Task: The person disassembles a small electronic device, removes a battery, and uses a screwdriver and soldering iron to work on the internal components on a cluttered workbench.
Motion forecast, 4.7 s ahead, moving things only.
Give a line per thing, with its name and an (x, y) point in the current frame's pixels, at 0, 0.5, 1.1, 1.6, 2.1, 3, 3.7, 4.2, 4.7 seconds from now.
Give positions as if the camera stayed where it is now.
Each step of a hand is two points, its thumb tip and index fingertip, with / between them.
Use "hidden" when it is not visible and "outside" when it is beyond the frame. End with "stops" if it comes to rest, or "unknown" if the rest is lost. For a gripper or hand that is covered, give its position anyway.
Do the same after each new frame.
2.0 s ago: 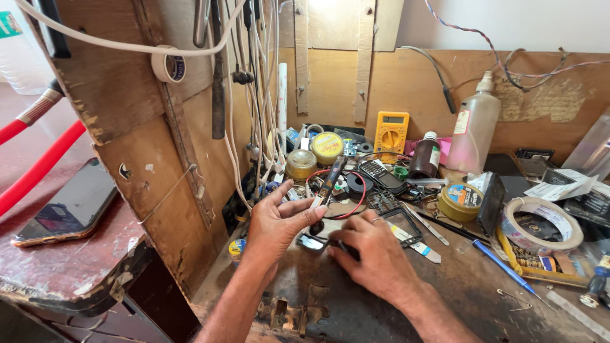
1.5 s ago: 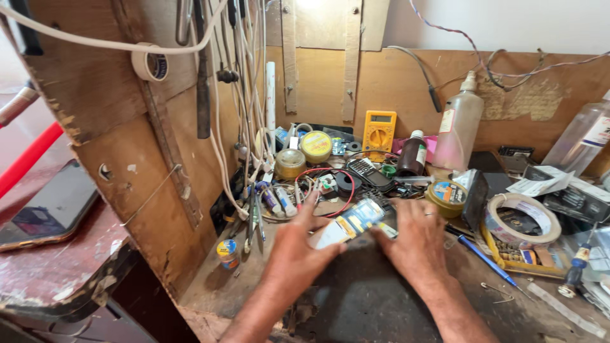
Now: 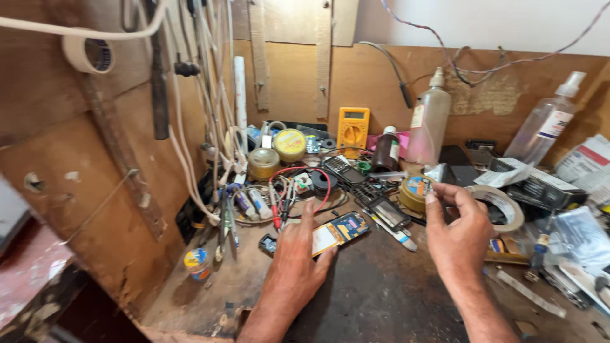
opened phone body with white and blue labels: (338, 232) (347, 230) (347, 230) (341, 229) (337, 227) (327, 232) (322, 235) stops
dark blue screwdriver with brass collar: (539, 255) (539, 255) (539, 255) (533, 248) (479, 249) (366, 251) (347, 259) (346, 254) (353, 270)
left hand: (333, 250)/(307, 199) (341, 246)/(320, 195) (342, 247)/(322, 197) (336, 245)/(314, 196) (332, 243)/(312, 196) (318, 249)/(299, 203) (313, 251)/(293, 206) stops
right hand: (431, 197)/(437, 191) (504, 216)/(509, 214) (600, 221)/(605, 223) (526, 242)/(547, 250) (543, 230)/(559, 244) (355, 248)/(362, 238) (343, 260)/(350, 248) (343, 256)/(348, 245) (351, 274)/(353, 253)

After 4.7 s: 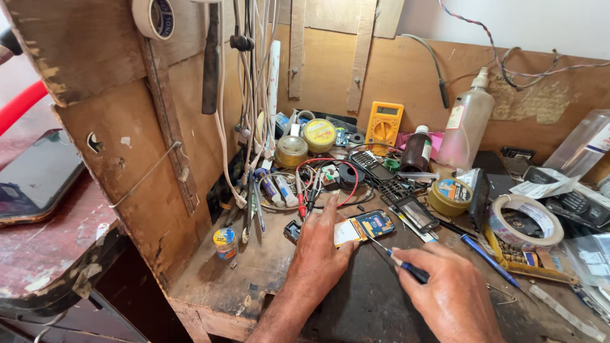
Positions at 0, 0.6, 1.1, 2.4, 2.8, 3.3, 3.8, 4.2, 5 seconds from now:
dark blue screwdriver with brass collar: (401, 264) (405, 265) (389, 250) (399, 258) (397, 251) (395, 264) (384, 261) (397, 259) (404, 249)
right hand: (395, 268)/(398, 247) (399, 268)/(402, 252) (384, 249)/(390, 247) (390, 262)/(403, 256) (393, 252)/(396, 245) (387, 268)/(386, 248) (397, 290)/(379, 259) (396, 256)/(398, 251) (409, 252)/(406, 246)

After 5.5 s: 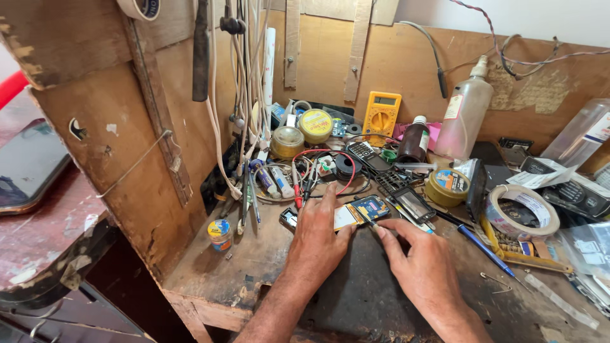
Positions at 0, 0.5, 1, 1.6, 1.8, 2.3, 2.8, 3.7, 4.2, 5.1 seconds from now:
dark blue screwdriver with brass collar: (380, 231) (393, 249) (392, 235) (418, 214) (417, 214) (413, 226) (409, 213) (275, 243) (275, 245) (288, 237)
small orange and blue jar: (221, 238) (221, 238) (221, 238) (221, 238) (221, 238) (218, 240) (261, 227) (268, 239) stops
small yellow and blue jar lid: (218, 228) (218, 228) (218, 228) (218, 228) (218, 228) (215, 231) (270, 222) hidden hidden (267, 237)
left hand: (351, 228)/(332, 183) (349, 229)/(329, 185) (352, 228)/(331, 183) (337, 191)/(325, 168) (304, 197)/(294, 168) (231, 247)/(187, 213) (272, 242)/(246, 191) (242, 265)/(225, 195) (235, 263)/(208, 194) (233, 266)/(218, 197)
right hand: (381, 230)/(382, 223) (388, 251)/(393, 240) (397, 242)/(401, 229) (419, 219)/(420, 212) (419, 220)/(420, 214) (406, 229)/(412, 222) (404, 226)/(396, 219) (255, 256)/(268, 231) (245, 254)/(254, 220) (254, 251)/(272, 231)

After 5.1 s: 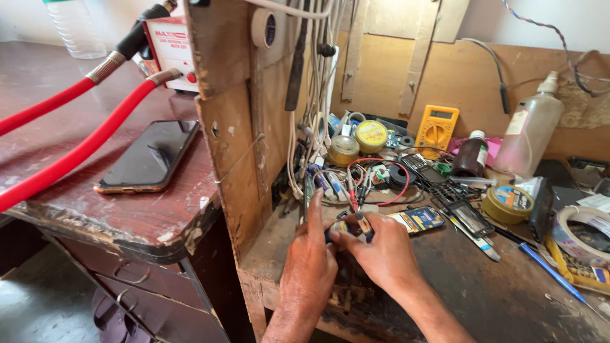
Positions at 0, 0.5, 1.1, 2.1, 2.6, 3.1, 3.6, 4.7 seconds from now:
dark blue screwdriver with brass collar: (366, 228) (382, 229) (365, 232) (360, 233) (359, 222) (362, 228) (385, 232) (366, 237)
small orange and blue jar: (332, 233) (332, 230) (333, 230) (333, 229) (317, 221) (324, 217) (320, 221) (336, 226)
left hand: (320, 246)/(314, 188) (326, 246)/(312, 192) (321, 244)/(313, 191) (323, 242)/(315, 192) (322, 232)/(298, 192) (330, 227)/(305, 190) (316, 239)/(304, 191) (326, 239)/(321, 193)
right hand: (337, 236)/(351, 222) (347, 238)/(356, 218) (339, 239)/(345, 214) (337, 239)/(345, 214) (334, 231)/(354, 221) (340, 240)/(352, 216) (370, 228)/(367, 211) (363, 242)/(355, 229)

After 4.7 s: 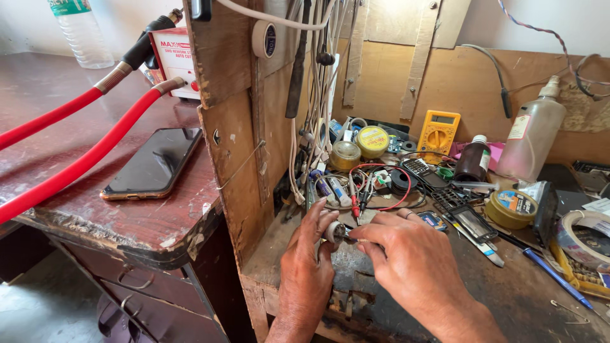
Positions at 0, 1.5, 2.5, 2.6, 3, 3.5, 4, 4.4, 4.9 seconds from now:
dark blue screwdriver with brass collar: (364, 242) (374, 254) (377, 246) (374, 249) (386, 247) (403, 249) (414, 248) (409, 248) (399, 242)
small orange and blue jar: (335, 232) (336, 233) (338, 233) (335, 232) (318, 230) (321, 231) (326, 226) (318, 224) (325, 225)
left hand: (326, 244)/(320, 199) (326, 246)/(321, 199) (329, 244)/(325, 198) (327, 245)/(325, 201) (326, 236)/(316, 218) (326, 238)/(317, 219) (333, 235)/(321, 216) (322, 237)/(314, 212) (319, 242)/(326, 207)
right hand: (361, 248)/(354, 234) (373, 255)/(368, 253) (368, 251)/(363, 243) (372, 249)/(368, 247) (390, 246)/(379, 245) (407, 245)/(393, 239) (419, 244)/(404, 235) (412, 256)/(401, 240) (385, 246)/(384, 232)

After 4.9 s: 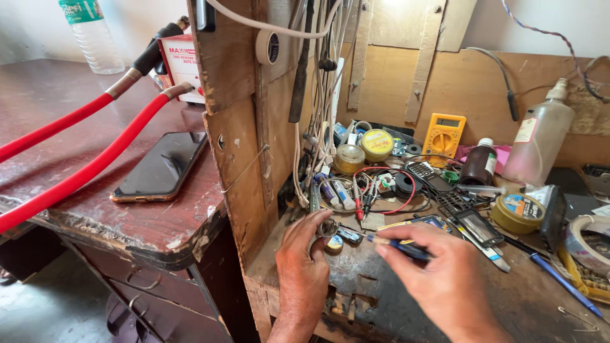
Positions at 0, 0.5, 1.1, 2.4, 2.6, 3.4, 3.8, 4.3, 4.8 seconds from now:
dark blue screwdriver with brass collar: (398, 246) (354, 243) (375, 246) (386, 247) (370, 242) (381, 245) (381, 241) (393, 242) (422, 245)
small orange and blue jar: (326, 229) (326, 230) (325, 230) (334, 229) (335, 229) (335, 228) (334, 228) (321, 223) (297, 228)
left hand: (320, 245)/(327, 210) (318, 245)/(327, 212) (319, 245)/(326, 212) (327, 242)/(334, 214) (327, 242)/(334, 213) (327, 244)/(336, 212) (327, 243)/(334, 211) (330, 233)/(314, 211) (308, 241)/(284, 211)
right hand: (384, 249)/(384, 236) (346, 244)/(344, 233) (383, 254)/(378, 243) (375, 249)/(374, 232) (358, 244)/(361, 232) (365, 245)/(370, 229) (378, 244)/(377, 240) (407, 245)/(397, 243) (436, 250)/(425, 248)

